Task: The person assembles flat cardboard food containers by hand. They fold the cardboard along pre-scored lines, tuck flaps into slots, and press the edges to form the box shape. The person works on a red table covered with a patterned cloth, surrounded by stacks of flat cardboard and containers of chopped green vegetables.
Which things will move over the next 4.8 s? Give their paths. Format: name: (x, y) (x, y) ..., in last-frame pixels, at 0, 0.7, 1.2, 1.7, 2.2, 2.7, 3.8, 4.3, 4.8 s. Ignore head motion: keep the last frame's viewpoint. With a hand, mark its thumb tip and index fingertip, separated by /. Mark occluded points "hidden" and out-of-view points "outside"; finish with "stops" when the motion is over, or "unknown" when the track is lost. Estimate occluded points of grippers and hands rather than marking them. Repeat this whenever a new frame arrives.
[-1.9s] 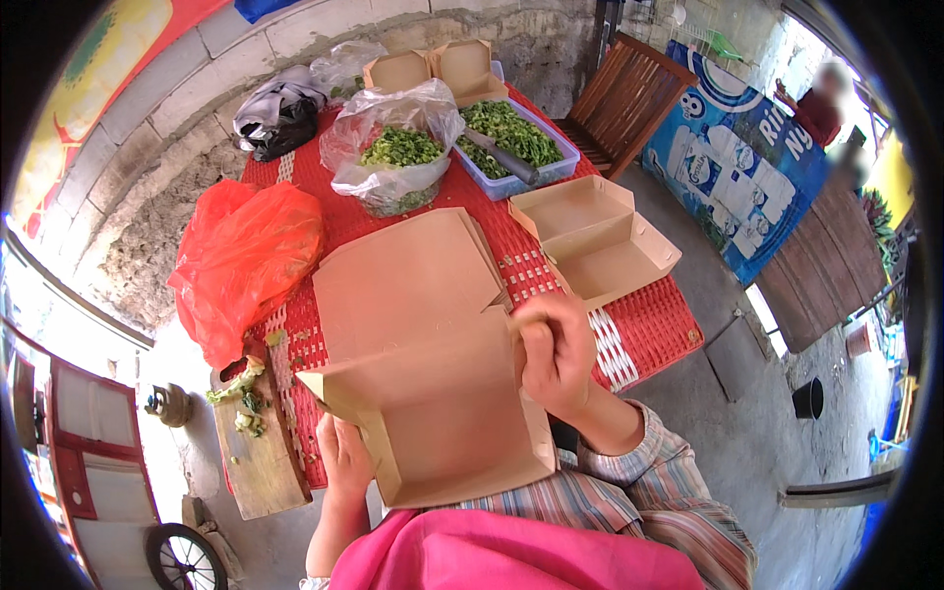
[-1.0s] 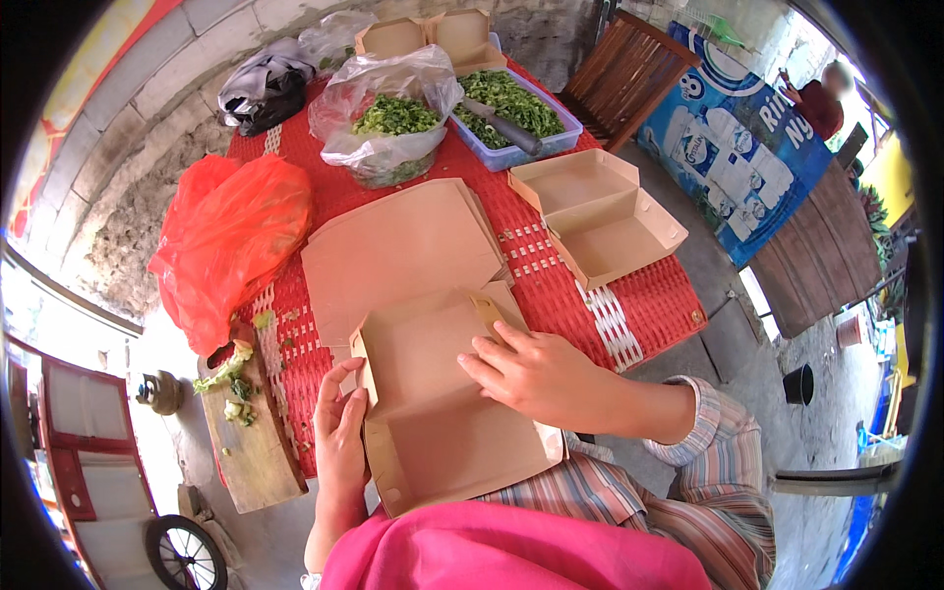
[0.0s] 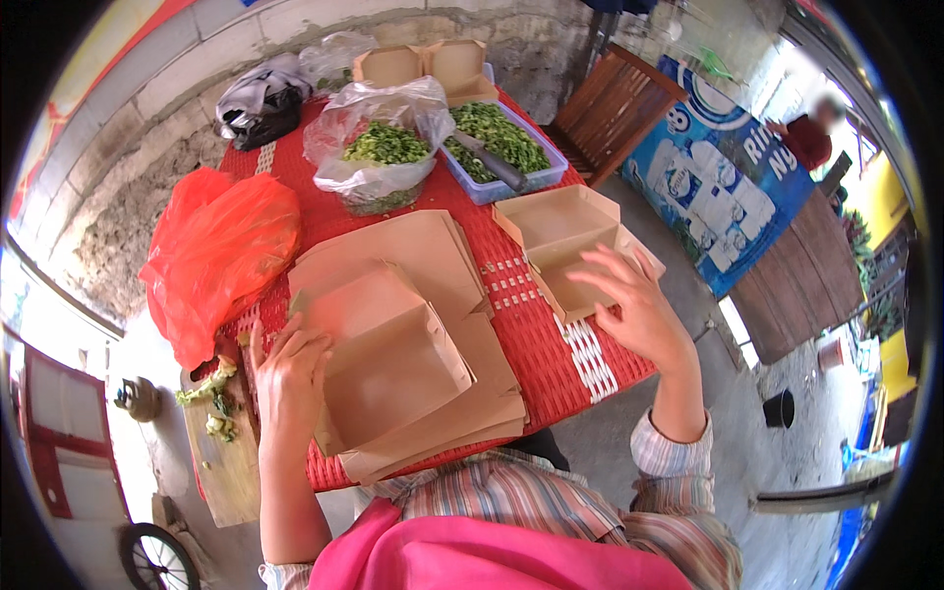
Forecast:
brown cardboard clamshell box: (381, 358) (352, 353) hidden hidden hidden hidden hidden hidden hidden
brown cardboard clamshell box: (572, 245) (461, 237) (379, 330) (381, 339) (382, 353) (392, 357) (400, 371) (410, 377) (416, 381)
left hand: (323, 354)/(324, 339) (301, 373)/(298, 332) (284, 324)/(250, 273) (290, 339)/(270, 289) (292, 346)/(271, 297) (310, 362)/(272, 305) (365, 278)/(360, 262) (400, 264)/(385, 267) (405, 267)/(393, 268)
right hand: (599, 304)/(577, 281) (468, 391)/(429, 372) (413, 453)/(370, 433) (402, 448)/(374, 427) (448, 314)/(442, 278) (469, 254)/(449, 240) (432, 266)/(413, 229) (436, 259)/(409, 271) (430, 266)/(422, 279)

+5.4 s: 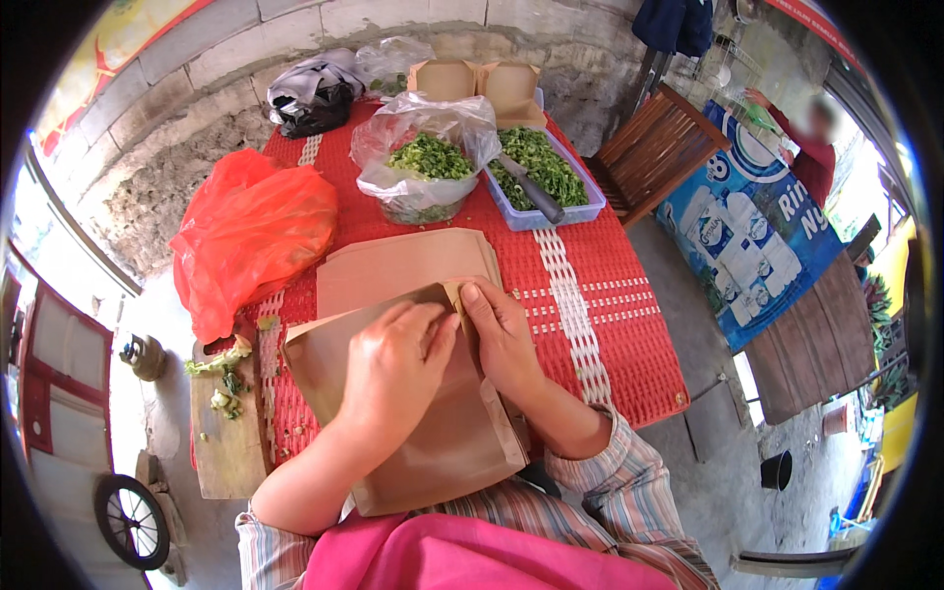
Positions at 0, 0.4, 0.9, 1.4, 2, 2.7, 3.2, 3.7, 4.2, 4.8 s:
brown cardboard clamshell box: (435, 413) (442, 415) (421, 400) (422, 407) (426, 412) (415, 413) (415, 415) (405, 411) (405, 423) (409, 430)
left hand: (450, 323)/(439, 318) (448, 315)/(441, 319) (416, 294)/(418, 281) (434, 302)/(429, 296) (457, 300)/(442, 296) (435, 297)/(433, 294) (437, 296)/(433, 286) (320, 334)/(327, 302) (318, 354)/(323, 312) (325, 367)/(357, 334)
right hand: (463, 287)/(441, 293) (452, 297)/(438, 295) (449, 297)/(440, 298) (450, 311)/(438, 311) (468, 306)/(460, 317) (457, 306)/(453, 315) (461, 306)/(458, 312) (450, 287)/(442, 278) (336, 348)/(326, 330) (348, 374)/(322, 350)

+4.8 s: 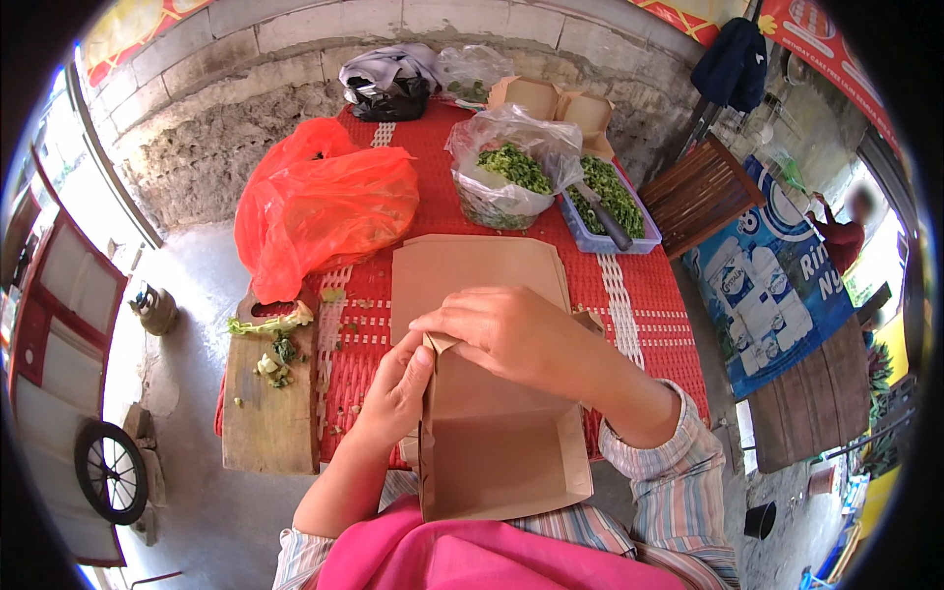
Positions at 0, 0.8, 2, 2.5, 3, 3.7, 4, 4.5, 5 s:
brown cardboard clamshell box: (499, 416) (499, 414) (496, 404) (499, 402) (501, 413) (499, 420) (497, 426) (547, 395) (645, 323)
left hand: (422, 345)/(450, 319) (437, 343)/(444, 349) (420, 337)/(422, 326) (426, 330)/(405, 292) (425, 389)/(432, 351) (438, 399)/(429, 359) (455, 433)/(445, 365) (520, 394)/(475, 306) (461, 411)/(460, 368)
right hand: (449, 355)/(427, 327) (458, 338)/(441, 328) (590, 324)/(570, 305) (569, 307)/(561, 309) (560, 338)/(558, 312) (550, 419)/(548, 380) (557, 426)/(529, 394) (622, 403)/(604, 374) (678, 322)/(670, 303)

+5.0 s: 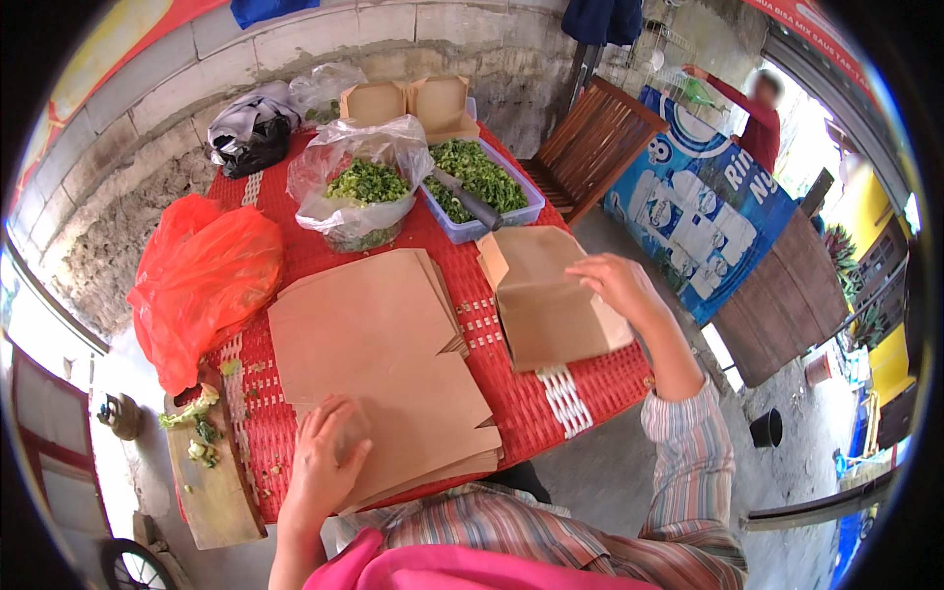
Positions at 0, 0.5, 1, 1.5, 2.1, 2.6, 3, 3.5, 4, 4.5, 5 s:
flat brown cardboard box blank: (383, 369) (383, 369) (383, 369) (379, 371) (384, 371) (379, 370) (379, 369) (378, 370) (391, 410) (382, 391) (383, 379)
left hand: (370, 448)/(355, 406) (390, 505)/(372, 433) (376, 508)/(373, 462) (360, 466)/(352, 466) (377, 490)/(380, 467) (337, 506)/(335, 479) (325, 499)/(327, 479) (323, 488)/(315, 483) (377, 546)/(347, 514) (338, 491)/(325, 465) (327, 438)/(290, 393)
right hand: (587, 284)/(573, 267) (457, 462)/(433, 422) (457, 476)/(441, 452) (441, 432)/(450, 425) (424, 484)/(397, 460) (463, 470)/(454, 444) (478, 451)/(471, 437) (475, 474)/(469, 402) (489, 442)/(466, 432) (472, 420)/(468, 402) (458, 395)/(462, 345)

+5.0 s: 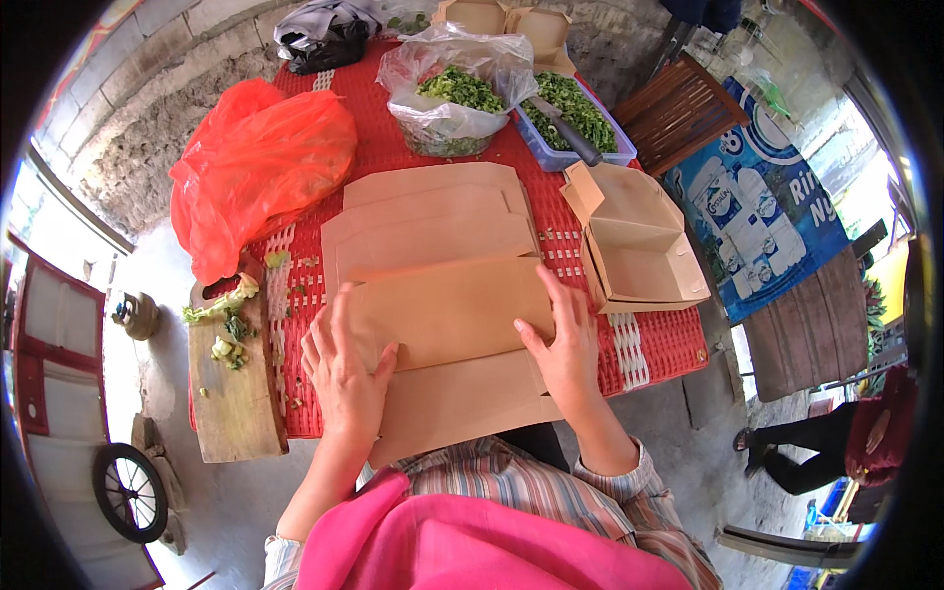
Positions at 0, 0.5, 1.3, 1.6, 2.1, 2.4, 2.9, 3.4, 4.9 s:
flat brown cardboard box blank: (440, 295) (440, 297) (439, 295) (438, 292) (460, 387) (440, 344) (438, 308) (434, 301) (448, 348)
left hand: (376, 347)/(347, 291) (426, 410)/(440, 362) (368, 414)/(378, 373) (353, 376)/(331, 328) (375, 464)/(367, 458) (382, 435)/(395, 407) (384, 371)/(330, 303) (428, 420)/(437, 380) (356, 436)/(347, 442)
right hand: (524, 323)/(544, 271) (476, 398)/(457, 363) (538, 374)/(529, 346) (552, 353)/(565, 306) (548, 405)/(530, 369) (536, 405)/(516, 377) (511, 353)/(556, 273) (480, 410)/(454, 374) (556, 373)/(567, 310)

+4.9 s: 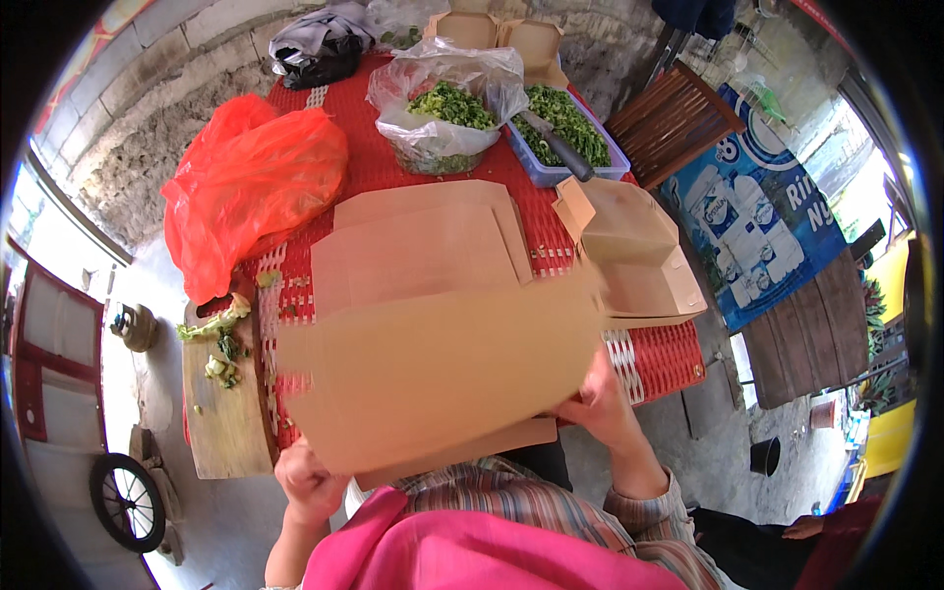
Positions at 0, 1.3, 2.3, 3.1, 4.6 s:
flat brown cardboard box blank: (440, 369) (413, 291) (413, 287) (407, 288) (471, 286)
left hand: (348, 455)/(340, 461) (347, 358)/(279, 308) (395, 417)/(401, 371) (313, 366)/(298, 356) (372, 395)/(376, 381)
right hand: (549, 393)/(560, 329) (487, 316)/(520, 252) (458, 409)/(437, 371) (483, 489)/(450, 480) (451, 403)/(441, 377)

